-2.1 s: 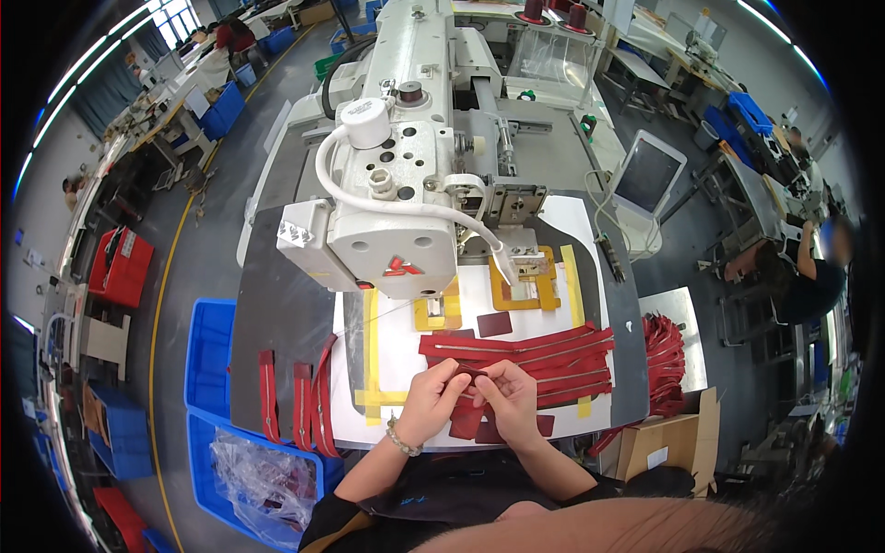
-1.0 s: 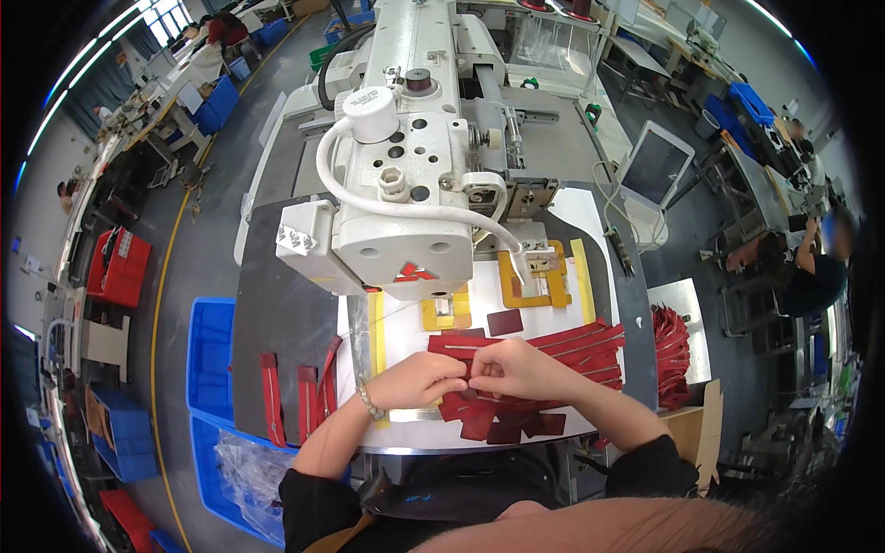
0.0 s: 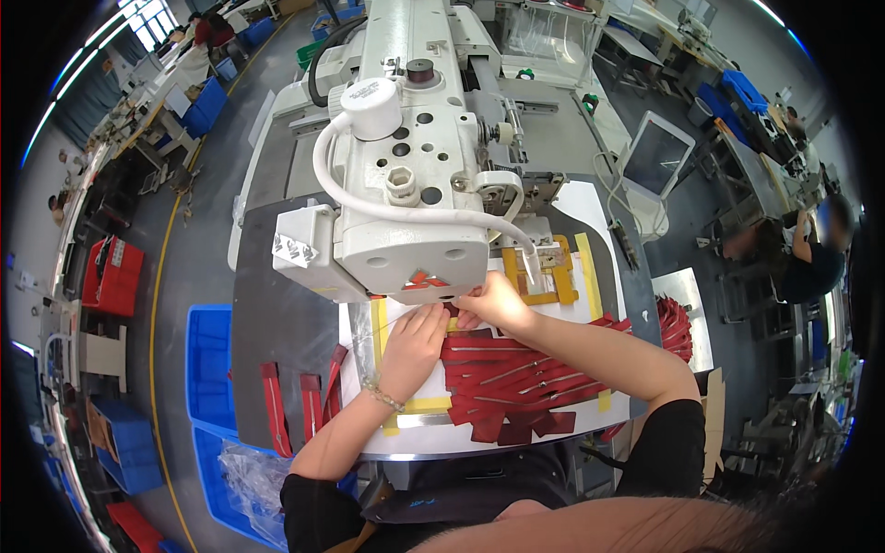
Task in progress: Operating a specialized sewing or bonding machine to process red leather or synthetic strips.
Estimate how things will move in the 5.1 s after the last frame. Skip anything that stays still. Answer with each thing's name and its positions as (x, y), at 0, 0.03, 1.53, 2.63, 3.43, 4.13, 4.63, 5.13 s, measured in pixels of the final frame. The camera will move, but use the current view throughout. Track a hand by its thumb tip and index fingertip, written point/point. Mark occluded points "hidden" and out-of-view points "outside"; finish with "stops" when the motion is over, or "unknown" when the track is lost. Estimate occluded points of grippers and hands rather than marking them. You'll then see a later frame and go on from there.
red zipper strip: hidden hidden hidden (542, 388) (547, 386) (524, 301) (513, 302) (512, 300)
left hand: (438, 335)/(444, 311) (438, 335)/(445, 311) (454, 348)/(460, 337) (510, 412)/(519, 398) (526, 405)/(535, 389) (481, 332)/(480, 325) (489, 355)/(482, 321) (487, 365)/(489, 340)
right hand: (453, 298)/(458, 305) (453, 297)/(459, 304) (485, 331)/(458, 322) (557, 413)/(546, 393) (566, 409)/(562, 392) (592, 301)/(575, 277) (575, 303)/(555, 283) (540, 295)/(526, 282)

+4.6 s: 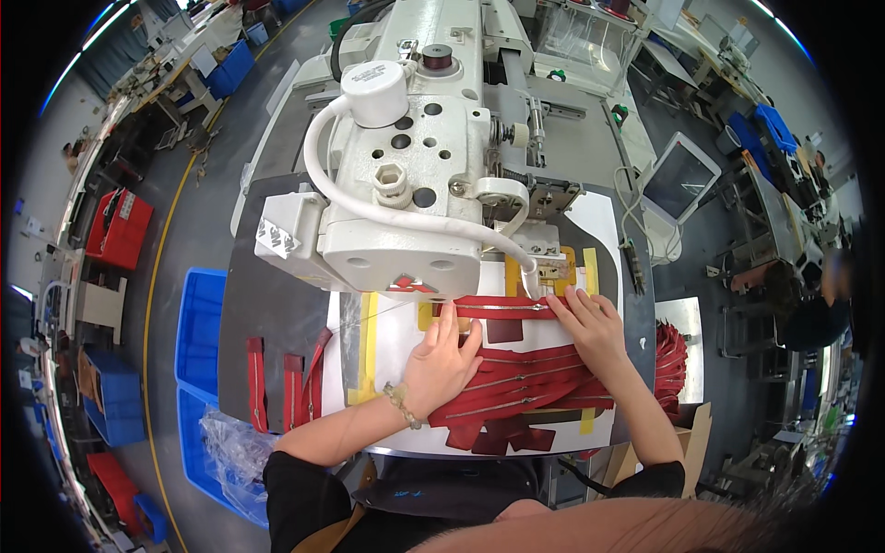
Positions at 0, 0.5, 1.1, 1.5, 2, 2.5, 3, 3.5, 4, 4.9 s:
red zipper strip: (509, 308) (508, 307) (578, 304) (591, 303) stops
left hand: (477, 359)/(474, 324) (473, 369)/(478, 345) (452, 383)/(465, 371) (452, 375)/(460, 357) (456, 381)/(465, 359) (457, 385)/(457, 365) (460, 380)/(462, 365) stops
right hand: (573, 318)/(555, 295) (537, 306)/(525, 290) (507, 315)/(493, 309) (510, 329)/(490, 310) (506, 335)/(486, 315) (505, 336)/(493, 315) (504, 331)/(493, 313) (506, 337)/(485, 315) (512, 337)/(483, 316) (504, 339)/(488, 318)

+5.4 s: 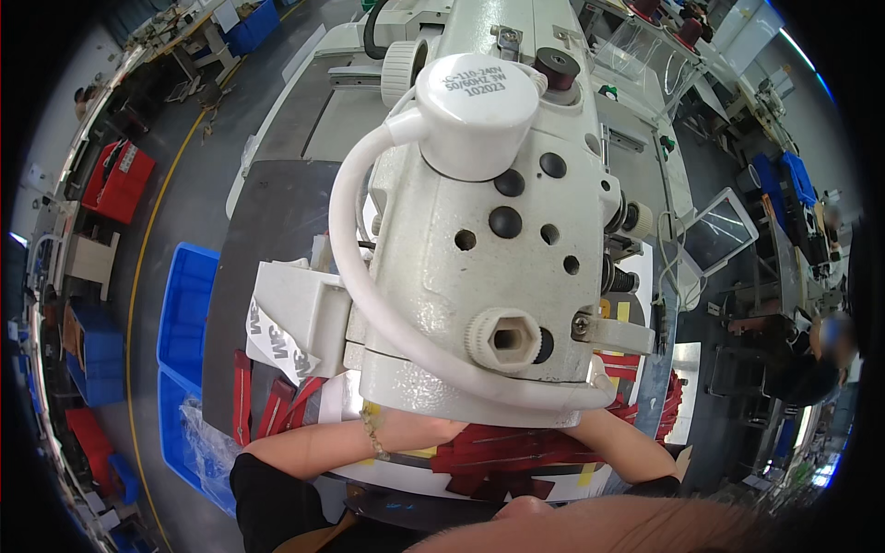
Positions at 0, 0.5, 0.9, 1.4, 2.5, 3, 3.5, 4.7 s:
red zipper strip: (619, 366) (621, 366) (621, 368) (616, 366) (551, 359) stops
left hand: (459, 412)/(479, 394) (434, 375)/(447, 353) (429, 372)/(453, 357) (438, 370)/(454, 356) (429, 368)/(443, 342) (436, 367)/(451, 346) (436, 370)/(444, 342) (438, 363)/(452, 341)
right hand: (503, 387)/(491, 370) (504, 384)/(499, 371) (502, 382)/(496, 372) (499, 381)/(492, 371) (481, 374)/(476, 350) stops

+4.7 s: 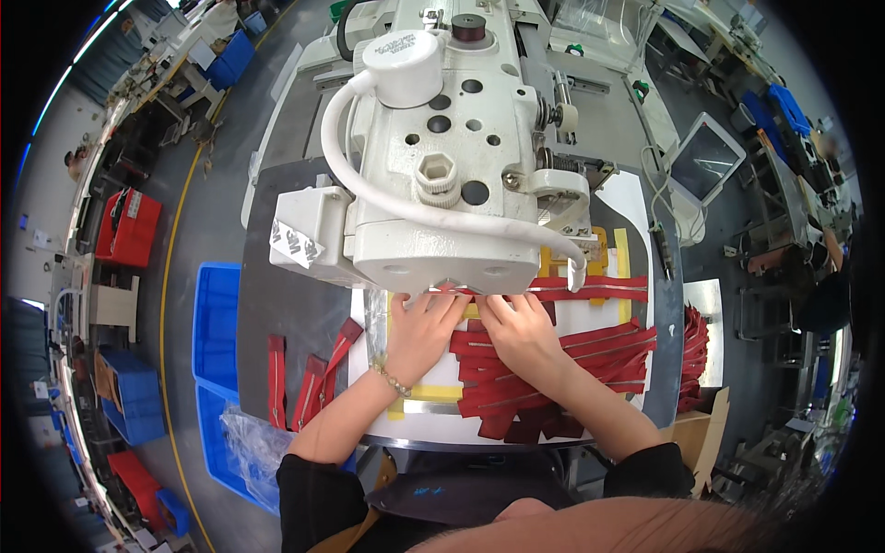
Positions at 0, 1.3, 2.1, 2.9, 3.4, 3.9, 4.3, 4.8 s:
small dark red leather patch: hidden hidden hidden (474, 300) (474, 300) (474, 299) (473, 299) (475, 319)
red zipper strip: (553, 289) (553, 268) (562, 267) (564, 287) (559, 290) (546, 293) (539, 293) (601, 310)
left hand: (454, 318)/(463, 294) (438, 303)/(428, 278) (449, 299)/(451, 287) (462, 327)/(436, 291) (460, 327)/(443, 292) (456, 325)/(445, 300) (456, 324)/(447, 303) (456, 323)/(445, 320)
right hand: (492, 321)/(489, 298) (489, 304)/(486, 296) (496, 302)/(489, 291) (506, 315)/(498, 299) (508, 273)/(516, 251) (509, 304)/(517, 293) (505, 301)/(506, 287) (516, 332)/(526, 329)

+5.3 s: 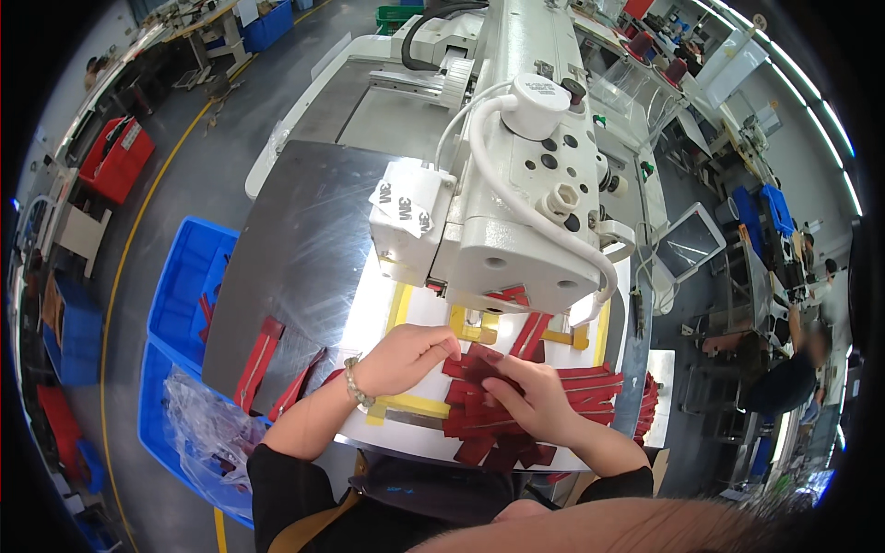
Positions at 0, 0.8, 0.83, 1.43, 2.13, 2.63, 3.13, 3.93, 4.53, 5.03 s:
small dark red leather patch: (477, 359) (450, 354) (450, 354) (443, 337) (422, 338) (424, 353) (424, 363) (422, 372) (390, 325) hidden
red zipper strip: (506, 380) (468, 381) (468, 381) (482, 371) (445, 405) (416, 409) (408, 405) (412, 410) (384, 385) (321, 413)
red zipper strip with end tab: (332, 377) (332, 377) (332, 377) (332, 377) (332, 377) (332, 377) (332, 377) (332, 377) (326, 352) (322, 335)
left hand: (449, 346)/(447, 352) (451, 339)/(434, 358) (452, 340)/(434, 358) (444, 327)/(424, 348) (430, 327)/(405, 345) (432, 340)/(395, 355) (433, 348)/(397, 360) (421, 338)/(408, 362) (384, 332)/(369, 325) (297, 351)/(292, 295)
right hand: (485, 386)/(496, 389) (455, 360)/(442, 365) (454, 360)/(442, 365) (506, 402)/(500, 356) (486, 499)/(449, 483) (431, 501)/(398, 469) (429, 400)/(438, 395) (435, 377)/(434, 387) (470, 399)/(462, 381) (499, 469)/(497, 439)

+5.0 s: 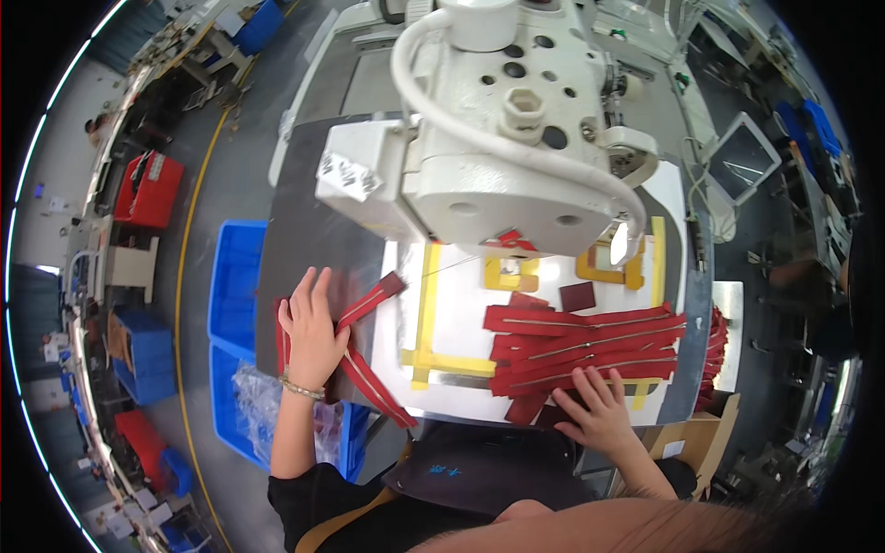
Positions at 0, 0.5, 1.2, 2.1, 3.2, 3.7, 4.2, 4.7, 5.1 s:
red zipper strip with end tab: hidden (297, 321) (283, 277) stops
red zipper strip with end tab: (362, 307) (345, 301) (321, 276) stops
small dark red leather patch: hidden hidden (523, 403) (539, 408) (557, 428) (550, 399) (536, 371) (536, 364) (534, 361)
left hand: (340, 327)/(324, 275) (286, 334)/(244, 308) (396, 318)/(395, 284) (509, 419)/(529, 392) (534, 431)/(557, 429) (540, 412)/(542, 399) (530, 374)/(520, 373) (534, 370)/(519, 371) (531, 363)/(519, 368)
right hand: (558, 425)/(553, 394) (563, 408)/(561, 372) (553, 400)/(574, 348) (555, 427)/(556, 418) (568, 414)/(568, 408) (557, 387)/(564, 382) (540, 385)/(547, 368) (541, 376)/(550, 369) (538, 371)/(545, 364)

